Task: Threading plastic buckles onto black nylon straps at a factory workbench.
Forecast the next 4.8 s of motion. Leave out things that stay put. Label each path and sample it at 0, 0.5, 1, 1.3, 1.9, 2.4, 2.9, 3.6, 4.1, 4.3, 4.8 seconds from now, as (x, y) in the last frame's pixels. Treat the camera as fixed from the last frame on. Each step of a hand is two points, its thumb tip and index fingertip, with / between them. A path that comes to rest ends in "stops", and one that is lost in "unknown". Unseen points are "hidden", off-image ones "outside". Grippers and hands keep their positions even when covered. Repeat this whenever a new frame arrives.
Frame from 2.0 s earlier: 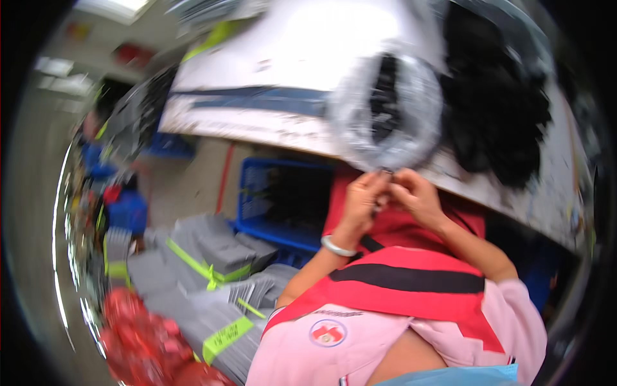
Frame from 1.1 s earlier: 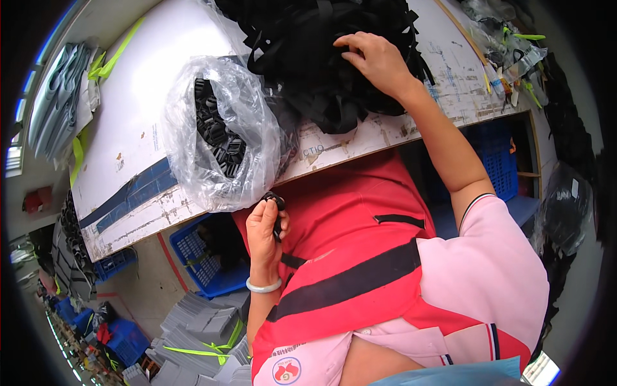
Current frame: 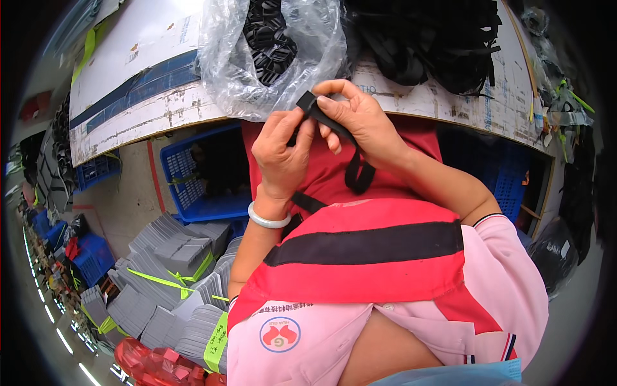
black nylon strap: (353, 145) (317, 116) (321, 130) (300, 136) hidden hidden hidden hidden hidden hidden hidden
black plastic buckle: (307, 108) (303, 107) (309, 119) (294, 153) hidden hidden hidden hidden hidden hidden hidden
black plastic buckle: hidden hidden hidden hidden hidden (303, 135) (313, 133) (309, 115) stops
left hand: (308, 119)/(303, 109) (296, 114)/(303, 111) (307, 127)/(306, 115) (285, 159)/(289, 152) (281, 139)/(282, 129) (301, 141)/(309, 140) (307, 135)/(313, 144) (309, 132)/(308, 123) (314, 133)/(311, 126) (308, 131)/(305, 125) (311, 136)/(309, 128)
right hand: (326, 97)/(319, 109) (335, 124)/(330, 119) (323, 108)/(321, 108) (310, 109)/(312, 121) (286, 159)/(290, 164) (312, 132)/(312, 137) (401, 29)/(403, 24) (327, 127)/(328, 132) (320, 116)/(323, 120) (323, 119)/(324, 127) (320, 118)/(318, 120)

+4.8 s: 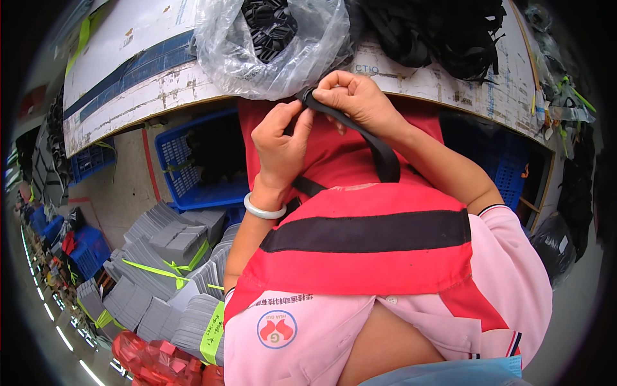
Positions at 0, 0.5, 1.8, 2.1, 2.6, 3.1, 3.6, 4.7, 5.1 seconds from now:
black nylon strap: (376, 146) (362, 150) hidden hidden hidden hidden hidden hidden hidden
black nylon strap: hidden hidden (278, 115) (279, 124) (287, 139) (289, 137) (286, 122) (250, 168) hidden
black plastic buckle: hidden hidden (196, 190) (249, 134) (265, 134) (273, 132) (279, 119) hidden hidden
black plastic buckle: hidden hidden hidden (260, 164) (270, 167) (278, 163) (280, 152) (170, 178) (230, 149)
left hand: (310, 114)/(308, 105) (298, 113)/(308, 109) (190, 178)/(182, 166) (251, 136)/(253, 129) (254, 128)/(271, 137) (264, 128)/(283, 144) (272, 124)/(286, 120) (171, 188)/(172, 182) (234, 153)/(226, 131)
right hand: (319, 95)/(318, 98) (323, 113)/(318, 106) (292, 116)/(283, 104) (289, 131)/(286, 126) (284, 130)/(286, 137) (281, 124)/(283, 132) (295, 120)/(290, 117) (350, 46)/(350, 42) outside

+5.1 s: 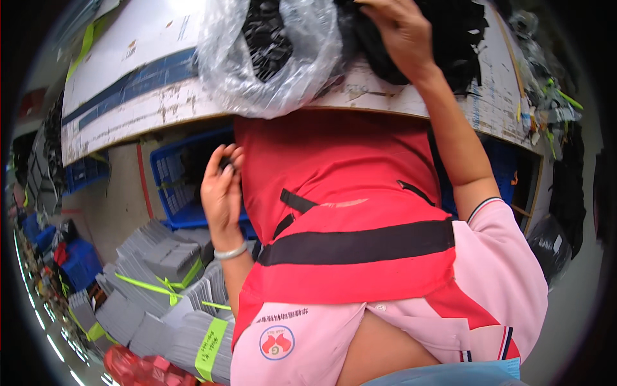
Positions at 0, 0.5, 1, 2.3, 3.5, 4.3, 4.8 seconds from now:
black nylon strap: hidden (319, 160) (320, 159) (300, 142) (300, 169) hidden hidden
black plastic buckle: (227, 164) (271, 145) (277, 133) (277, 132) (278, 172) hidden hidden
left hand: (231, 168)/(224, 146) (276, 146)/(270, 143) (285, 145)/(283, 133) (275, 132)/(275, 127) (268, 180)/(268, 173) (279, 48)/(270, 33) (286, 47)/(281, 31)
right hand: (372, 5)/outside (296, 146)/(295, 144) (291, 136)/(295, 147) (296, 132)/(290, 130) (278, 147)/(283, 156) (306, 141)/(307, 146) (310, 140)/(309, 144)

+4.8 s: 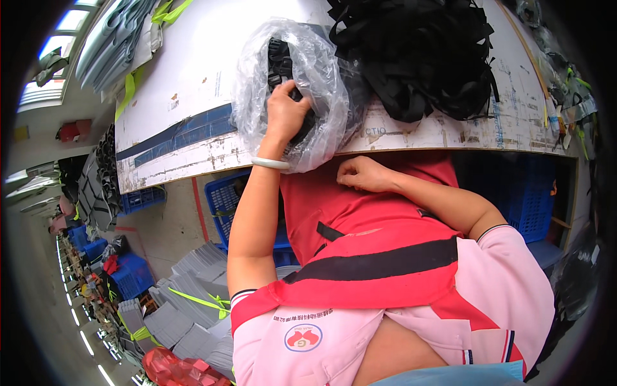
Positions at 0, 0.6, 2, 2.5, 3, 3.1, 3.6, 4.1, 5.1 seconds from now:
black nylon strap: hidden hidden (404, 103) (364, 183) (366, 182) (367, 182) (342, 178) (335, 180) hidden
handful of black plastic buckles: (294, 95) (279, 110) (315, 177) (317, 180) (323, 187) (311, 184) (305, 183) (304, 189) (297, 219)
left hand: (309, 98)/(302, 83) (271, 92)/(279, 91) (338, 169)/(338, 167) (334, 169)/(330, 163) (336, 173)/(331, 166) (329, 170)/(327, 162) (323, 167)/(324, 163) (326, 177)/(322, 170) (315, 221)/(300, 185)
right hand: (341, 180)/(342, 183) (342, 181)/(343, 182) (399, 105)/(396, 96) (344, 163)/(346, 171) (342, 151)/(337, 155) (340, 155)/(335, 160) (344, 173)/(349, 174) (337, 163)/(342, 170) (308, 211)/(297, 204)

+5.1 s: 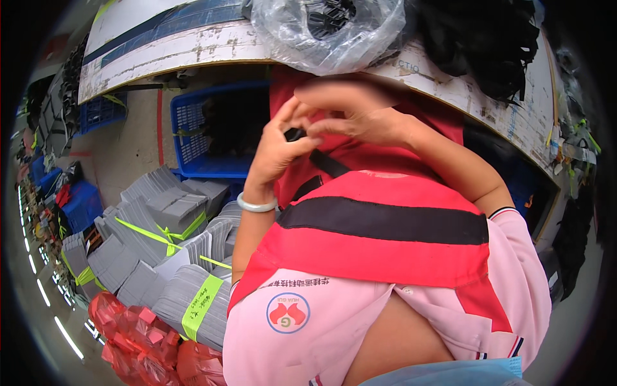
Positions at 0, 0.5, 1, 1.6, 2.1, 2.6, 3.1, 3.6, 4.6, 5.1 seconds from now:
black nylon strap: hidden hidden hidden (378, 123) (365, 138) (361, 134) (384, 113) (353, 98) hidden hidden
black plastic buckle: hidden (330, 100) (330, 91) (344, 82) (347, 82) (353, 88) (337, 74) (342, 77) hidden hidden
handful of black plastic buckles: (294, 135) (315, 134) (326, 123) (321, 99) (324, 106) (324, 118) (304, 90) (310, 99) hidden hidden
left hand: (318, 141)/(307, 95) (335, 112)/(343, 97) (327, 90)/(340, 103) (346, 94)/(348, 92) (344, 95)/(342, 83) (343, 103)/(344, 91) (334, 80)/(336, 81) (337, 85)/(334, 76) (246, 148)/(239, 113) (333, 112)/(333, 97)
right hand: (317, 125)/(304, 113) (340, 102)/(332, 103) (416, 56)/(411, 42) (401, 70)/(396, 61) (363, 85)/(359, 97) (365, 76)/(354, 71) (362, 94)/(358, 89) (355, 87)/(358, 88) (316, 126)/(308, 120) (349, 93)/(343, 97)

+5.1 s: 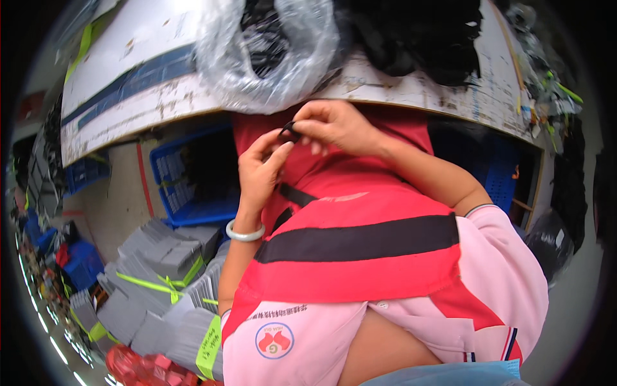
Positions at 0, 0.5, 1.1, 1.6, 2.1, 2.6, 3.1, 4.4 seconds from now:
black nylon strap: hidden (377, 54) (428, 108) (371, 153) (399, 121) (371, 122) (322, 161) (291, 149)
black plastic buckle: (289, 131) (276, 129) (298, 141) (275, 148) (266, 130) (241, 135) (248, 149) (264, 142)
handful of black plastic buckles: hidden (276, 155) (274, 165) (273, 172) (266, 161) hidden hidden (255, 162)
left hand: (289, 147)/(287, 132) (278, 129)/(279, 125) (296, 145)/(301, 142) (268, 145)/(283, 147) (260, 132)/(270, 137) (239, 139)/(247, 141) (248, 152)/(253, 149) (266, 145)/(266, 143)
right hand: (298, 127)/(294, 131) (380, 53)/(372, 39) (435, 68)/(420, 50) (319, 130)/(315, 126) (355, 83)/(348, 85) (332, 89)/(329, 93) (284, 144)/(290, 148) (266, 131)/(268, 134)

